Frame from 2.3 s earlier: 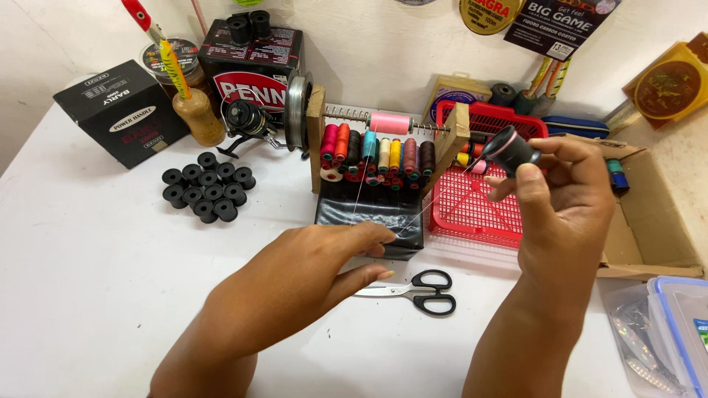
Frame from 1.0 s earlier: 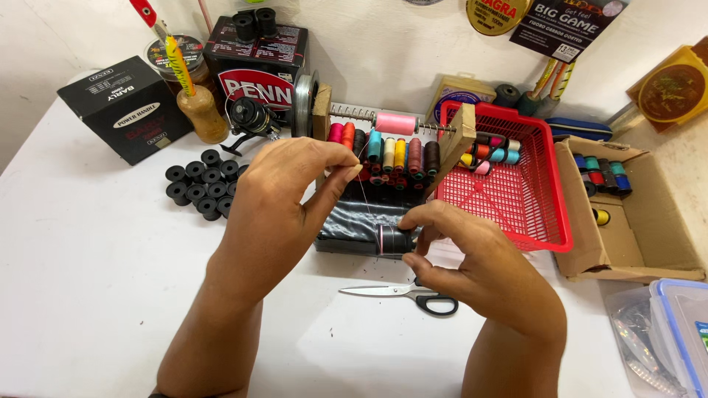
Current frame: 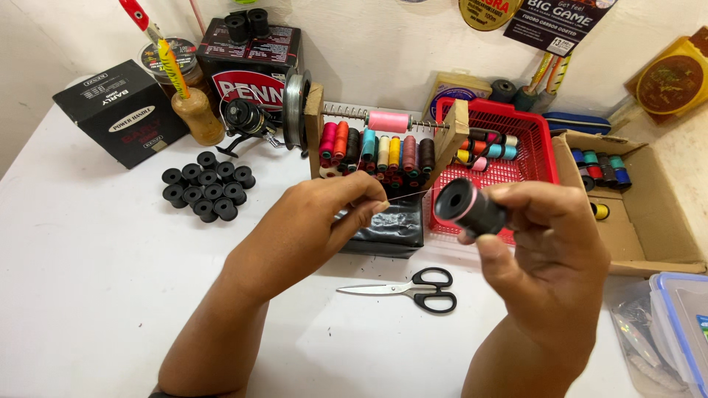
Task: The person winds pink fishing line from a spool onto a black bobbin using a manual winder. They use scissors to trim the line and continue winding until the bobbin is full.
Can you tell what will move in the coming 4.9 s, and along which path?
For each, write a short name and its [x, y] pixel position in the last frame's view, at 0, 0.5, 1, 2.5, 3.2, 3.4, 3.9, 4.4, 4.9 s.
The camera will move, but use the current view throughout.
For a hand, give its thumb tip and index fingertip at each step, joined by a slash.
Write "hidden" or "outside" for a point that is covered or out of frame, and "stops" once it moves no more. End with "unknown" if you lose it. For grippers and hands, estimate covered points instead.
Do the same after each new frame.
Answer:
black bobbin with pink line: [470, 209] [461, 175] [431, 181] [400, 226] [407, 229] [423, 232] [492, 181] [458, 171] [410, 202]
left hand: [381, 208]/[377, 209] [378, 252]/[378, 241] [372, 246]/[372, 241] [369, 193]/[365, 193] [375, 193]/[370, 193] [384, 201]/[377, 199] [398, 256]/[402, 206] [380, 273]/[380, 258] [359, 205]/[356, 209]
right hand: [487, 243]/[507, 200] [473, 194]/[485, 169] [444, 198]/[449, 176] [419, 247]/[411, 224] [423, 247]/[422, 228] [439, 252]/[444, 228] [515, 204]/[532, 176] [473, 179]/[482, 160] [423, 218]/[423, 193]

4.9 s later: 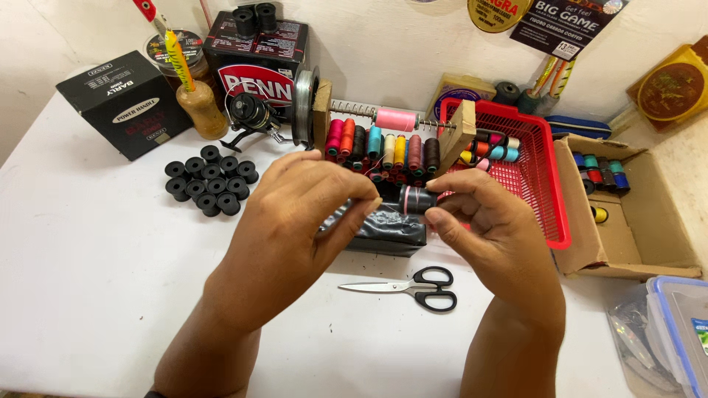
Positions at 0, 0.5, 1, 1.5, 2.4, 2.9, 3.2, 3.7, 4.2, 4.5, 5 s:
black bobbin with pink line: [418, 200] [412, 226] [423, 241] [488, 211] [477, 164] [438, 187] [421, 198] [416, 208] [412, 218] [416, 224] [419, 230]
left hand: [372, 200]/[369, 205] [378, 178]/[372, 176] [386, 185]/[379, 189] [406, 232]/[400, 223] [398, 272]/[392, 255] [385, 231]/[382, 232] [376, 206]/[376, 210] [380, 189]/[377, 193] [384, 187]/[381, 191] [388, 193]/[384, 193] [387, 195]/[386, 193]
right hand: [431, 216]/[431, 191] [424, 246]/[419, 211] [438, 260]/[436, 229] [516, 233]/[523, 195] [494, 171]/[504, 155] [446, 203]/[452, 169] [430, 220]/[434, 184] [427, 228]/[426, 206] [426, 237]/[422, 209] [429, 242]/[427, 218] [434, 246]/[433, 226]

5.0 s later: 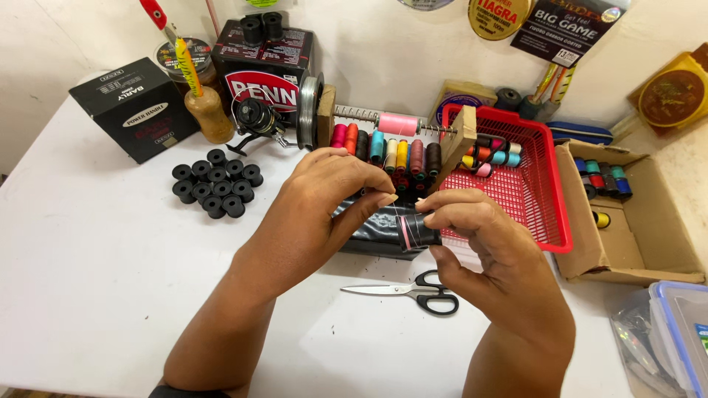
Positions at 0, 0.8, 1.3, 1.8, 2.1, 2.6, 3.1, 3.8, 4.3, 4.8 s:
black bobbin with pink line: [419, 231] [423, 238] [443, 239] [526, 177] [513, 161] [465, 174] [415, 213] [413, 226] [418, 229] [440, 240]
left hand: [388, 196]/[387, 194] [386, 183]/[383, 185] [398, 188]/[395, 191] [408, 248]/[417, 199] [406, 274]/[409, 237] [389, 251]/[385, 242] [378, 187]/[375, 187] [375, 173]/[370, 173] [381, 176]/[375, 176] [398, 189]/[400, 193]
right hand: [434, 247]/[433, 227] [438, 255]/[436, 233] [457, 265]/[465, 235] [553, 205]/[563, 172] [538, 177]/[542, 157] [480, 178]/[483, 160] [426, 231]/[424, 201] [426, 247]/[419, 223] [432, 246]/[429, 230] [451, 264]/[456, 236]

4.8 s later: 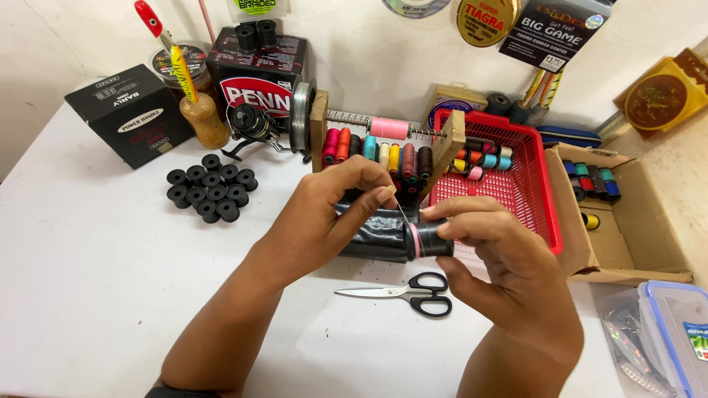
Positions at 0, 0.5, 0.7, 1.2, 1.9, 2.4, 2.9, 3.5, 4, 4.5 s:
black bobbin with pink line: [429, 240] [485, 218] [492, 195] [468, 179] [418, 201] [403, 222] [400, 224] [407, 229] [437, 232] [509, 187]
left hand: [388, 190]/[390, 194] [412, 235]/[419, 225] [407, 271]/[421, 210] [405, 290]/[408, 248] [374, 220]/[369, 223] [373, 202]/[367, 205] [379, 199]/[372, 196] [380, 200]/[378, 200] [390, 201]/[390, 200] [404, 262]/[410, 198]
right hand: [441, 263]/[445, 236] [507, 248]/[525, 211] [512, 223]/[525, 188] [488, 186]/[491, 168] [430, 212]/[431, 189] [413, 243]/[412, 216] [410, 246]/[404, 225] [425, 247]/[417, 233] [456, 255]/[460, 228] [541, 206]/[540, 182]

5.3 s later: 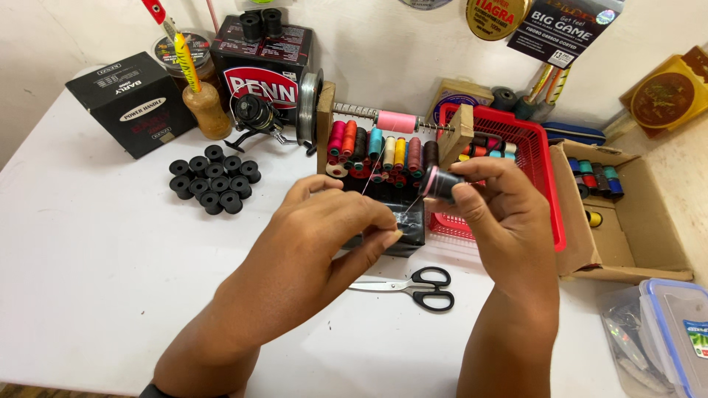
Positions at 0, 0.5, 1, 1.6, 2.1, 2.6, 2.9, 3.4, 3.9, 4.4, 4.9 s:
black bobbin with pink line: [442, 185] [410, 213] [405, 227] [427, 226] [465, 186] [452, 178] [443, 175] [416, 178] [426, 179] [490, 165] [502, 154]
left hand: [393, 238]/[387, 234] [376, 189]/[372, 193] [381, 182]/[377, 187] [395, 189]/[393, 191] [416, 197]/[425, 199] [412, 198]/[427, 188] [412, 195]/[422, 178] [402, 177]/[398, 183] [407, 188]/[417, 173] [416, 222]/[415, 199] [399, 252]/[391, 237]
right hand: [459, 188]/[456, 171] [423, 226]/[418, 210] [417, 248]/[415, 228] [440, 249]/[445, 232] [487, 207]/[491, 180] [466, 197]/[482, 174] [442, 200]/[464, 173] [416, 196]/[425, 182] [427, 204]/[448, 168] [499, 185]/[516, 165] [515, 167]/[527, 149]

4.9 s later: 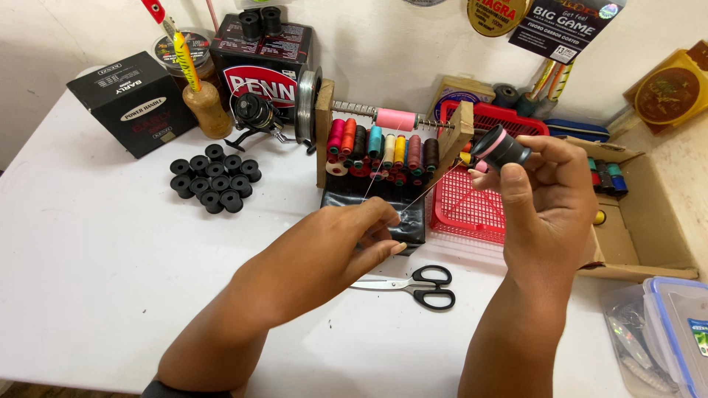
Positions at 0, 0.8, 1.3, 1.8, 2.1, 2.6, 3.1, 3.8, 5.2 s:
black bobbin with pink line: [500, 150] [407, 201] [401, 218] [406, 224] [411, 228] [520, 207] [539, 160] [475, 157] [399, 224]
left hand: [396, 249]/[389, 234] [351, 170]/[350, 171] [360, 152]/[354, 157] [372, 155]/[364, 164] [375, 159]/[369, 168] [422, 207]/[417, 219] [426, 261]/[429, 207] [404, 277]/[402, 241] [358, 155]/[353, 158]
right hand: [512, 164]/[525, 145] [416, 215]/[413, 190] [413, 243]/[409, 213] [419, 243]/[415, 223] [424, 246]/[421, 227] [539, 240]/[565, 200] [568, 180]/[571, 154] [495, 160]/[495, 147] [413, 248]/[405, 225]

